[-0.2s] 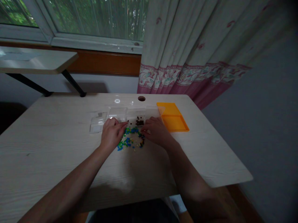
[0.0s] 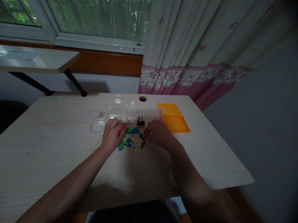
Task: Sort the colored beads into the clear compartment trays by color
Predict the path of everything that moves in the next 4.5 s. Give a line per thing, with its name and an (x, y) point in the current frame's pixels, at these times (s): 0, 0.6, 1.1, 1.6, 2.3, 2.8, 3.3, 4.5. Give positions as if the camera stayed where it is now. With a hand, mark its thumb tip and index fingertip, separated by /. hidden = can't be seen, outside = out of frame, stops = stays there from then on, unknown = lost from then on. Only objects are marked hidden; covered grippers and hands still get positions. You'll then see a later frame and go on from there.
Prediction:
left hand: (127, 127)/(129, 124) (130, 132)/(132, 129) (131, 133)/(132, 132) (129, 131)/(130, 130) (129, 133)/(131, 132) stops
right hand: (145, 134)/(145, 135) (139, 126)/(138, 127) (132, 129)/(132, 130) (132, 129)/(131, 130) (132, 130)/(133, 131) (145, 120)/(145, 120) (144, 122)/(142, 121) (138, 133)/(137, 133)

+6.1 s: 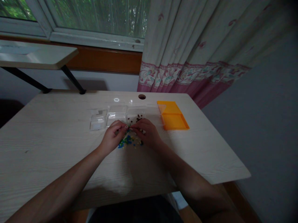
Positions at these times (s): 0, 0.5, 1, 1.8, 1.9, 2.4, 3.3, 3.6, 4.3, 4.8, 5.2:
left hand: (127, 127)/(128, 131) (127, 127)/(129, 130) (127, 128)/(130, 131) (128, 128)/(130, 131) (128, 128)/(130, 131) (128, 128)/(130, 131) (128, 131)/(132, 128) (128, 131)/(133, 127) (129, 131)/(133, 124) stops
right hand: (132, 129)/(130, 128) (138, 123)/(135, 122) (144, 119)/(142, 118) (145, 130)/(143, 131) (145, 130)/(143, 131) (143, 130)/(142, 131) (132, 131)/(133, 133) (133, 130)/(132, 132) (133, 127)/(131, 129) (142, 121)/(140, 119) (142, 138)/(139, 137)

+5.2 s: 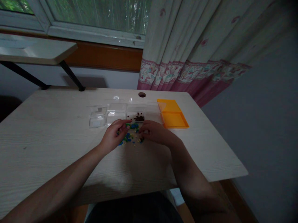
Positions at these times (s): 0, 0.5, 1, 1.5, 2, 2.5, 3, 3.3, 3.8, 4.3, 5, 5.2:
pile of mixed colored beads: (131, 134) (131, 134) (130, 129) (133, 128) (131, 130) (128, 133) stops
left hand: (128, 128)/(132, 122) (129, 127)/(132, 122) (136, 153)/(141, 150) (130, 135)/(134, 134) (128, 128)/(130, 126) (128, 128)/(131, 126) (131, 128)/(132, 125) (129, 127)/(131, 125) (127, 126)/(129, 126) (126, 125)/(128, 125) stops
right hand: (142, 136)/(139, 135) (141, 133)/(136, 133) (142, 132)/(146, 138) (144, 127)/(140, 126) (140, 129)/(137, 129) (140, 127)/(137, 127) (135, 123)/(134, 124) (132, 123)/(132, 124) (131, 124)/(129, 125) (131, 125)/(128, 123) (131, 125)/(127, 122) (138, 120)/(134, 116)

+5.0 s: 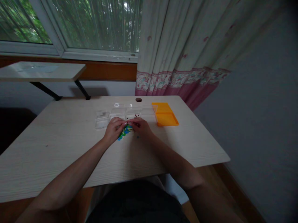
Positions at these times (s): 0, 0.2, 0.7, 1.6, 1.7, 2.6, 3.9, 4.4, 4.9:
right hand: (130, 124)/(127, 122) (136, 120)/(132, 118) (139, 124)/(138, 124) (137, 124)/(136, 125) (138, 124)/(136, 124) (137, 126)/(135, 128) (133, 124)/(132, 125) (132, 125)/(132, 127) (131, 125)/(131, 128)

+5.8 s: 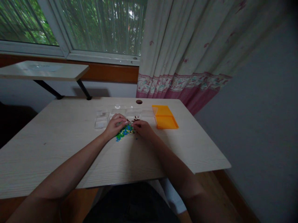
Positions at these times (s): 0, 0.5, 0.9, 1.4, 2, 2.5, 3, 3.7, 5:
right hand: (132, 125)/(131, 127) (137, 123)/(136, 123) (137, 129)/(135, 127) (138, 128)/(135, 128) (137, 128)/(135, 129) (136, 128)/(134, 127) (135, 124)/(133, 122) (131, 122)/(133, 124) (135, 119)/(132, 123)

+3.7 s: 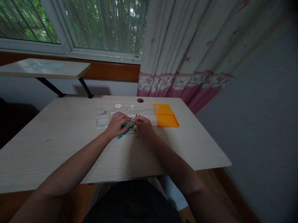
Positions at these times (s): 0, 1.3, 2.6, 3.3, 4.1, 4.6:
left hand: (131, 126)/(132, 121) (128, 120)/(130, 120) (126, 118)/(127, 118) (127, 119)/(128, 118) (131, 124)/(132, 119) (131, 123)/(132, 120)
right hand: (133, 121)/(134, 122) (136, 118)/(133, 121) (140, 126)/(139, 127) (138, 121)/(137, 121) (133, 122)/(133, 123) (132, 121)/(132, 122)

